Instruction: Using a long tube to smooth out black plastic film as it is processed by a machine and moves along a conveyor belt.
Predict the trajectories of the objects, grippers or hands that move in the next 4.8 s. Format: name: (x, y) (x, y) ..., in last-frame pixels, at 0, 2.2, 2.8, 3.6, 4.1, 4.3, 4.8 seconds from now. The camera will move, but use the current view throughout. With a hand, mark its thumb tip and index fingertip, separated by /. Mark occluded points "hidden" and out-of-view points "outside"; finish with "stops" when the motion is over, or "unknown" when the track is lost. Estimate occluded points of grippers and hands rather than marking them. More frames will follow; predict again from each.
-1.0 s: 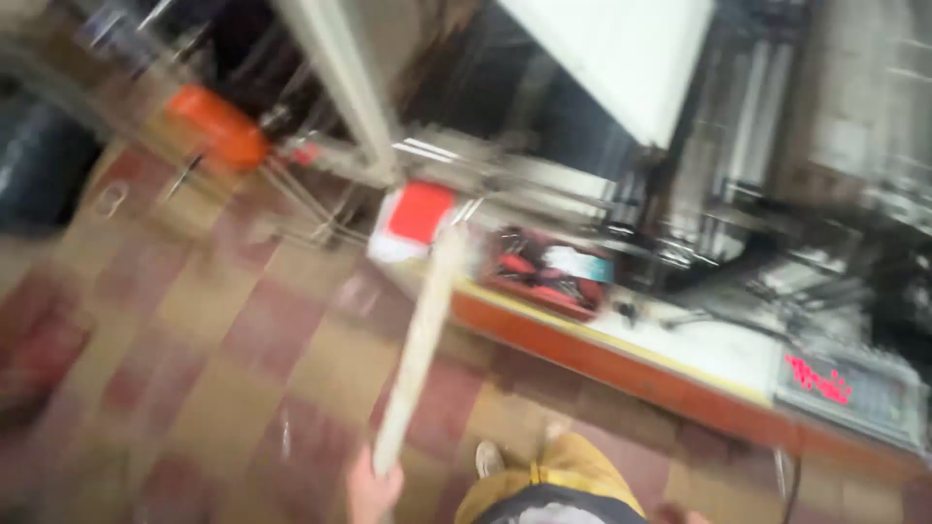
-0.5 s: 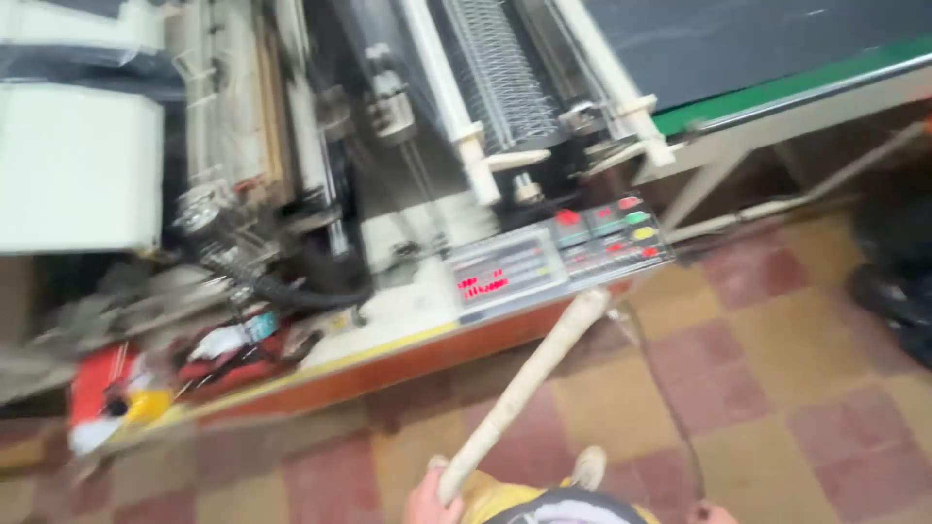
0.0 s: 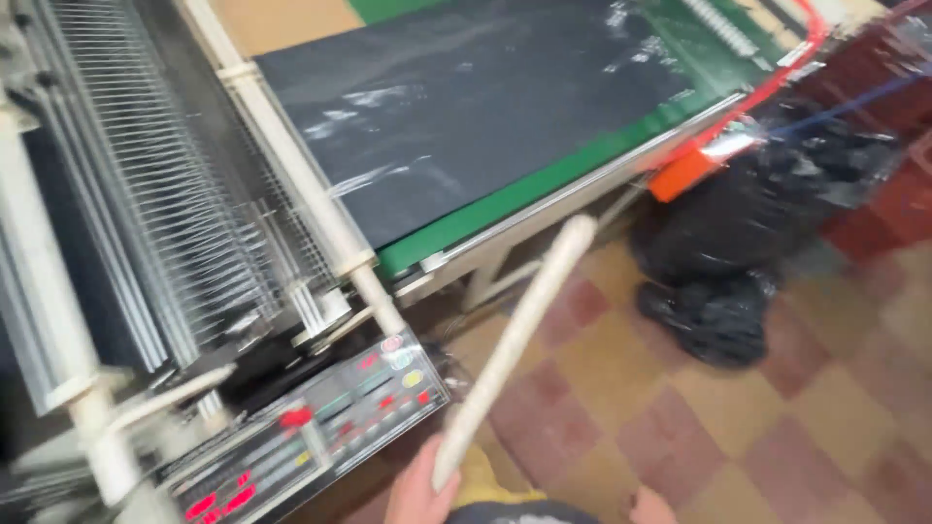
long white tube: (495, 378) (614, 80) (478, 136) (465, 139) (439, 190) (439, 187) (621, 74)
black plastic sheet: hidden hidden hidden hidden hidden (395, 73) (523, 49)
left hand: (456, 477)/(443, 436) (622, 98)/(597, 88) (516, 175)/(482, 174) (508, 166)/(477, 171) (465, 189)/(434, 209) (464, 191)/(431, 201) (639, 111)/(612, 100)
right hand: (618, 504)/(626, 493) (688, 166)/(684, 157) (634, 46)/(648, 43) (612, 97)/(606, 85) (595, 126)/(594, 118) (609, 111)/(602, 102) (629, 136)/(636, 136)

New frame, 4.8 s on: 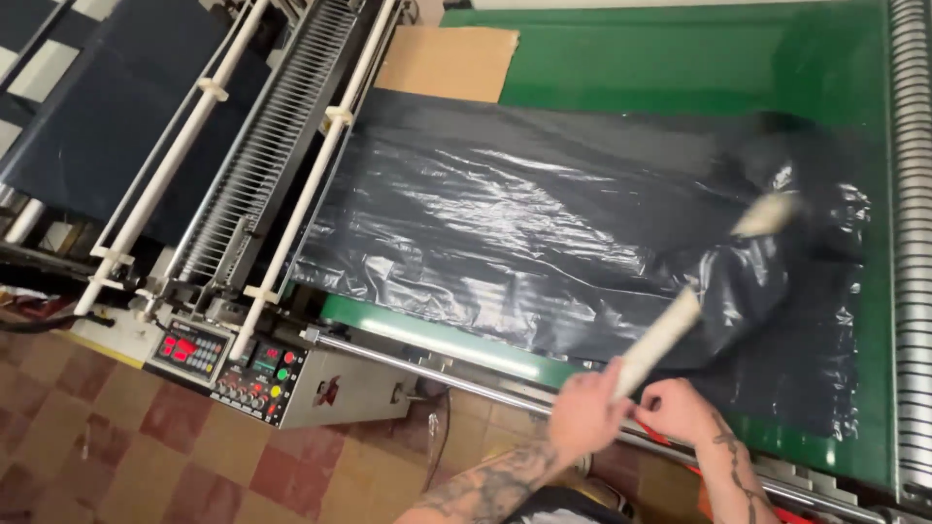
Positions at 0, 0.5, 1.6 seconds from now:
long white tube: (655, 342) (506, 276) (642, 330)
black plastic sheet: (546, 233) (575, 244) hidden
left hand: (627, 401)/(617, 359) (495, 348)/(476, 317) (590, 394)/(590, 355)
right hand: (637, 411)/(647, 420) (669, 362)/(695, 346) (598, 377)/(592, 361)

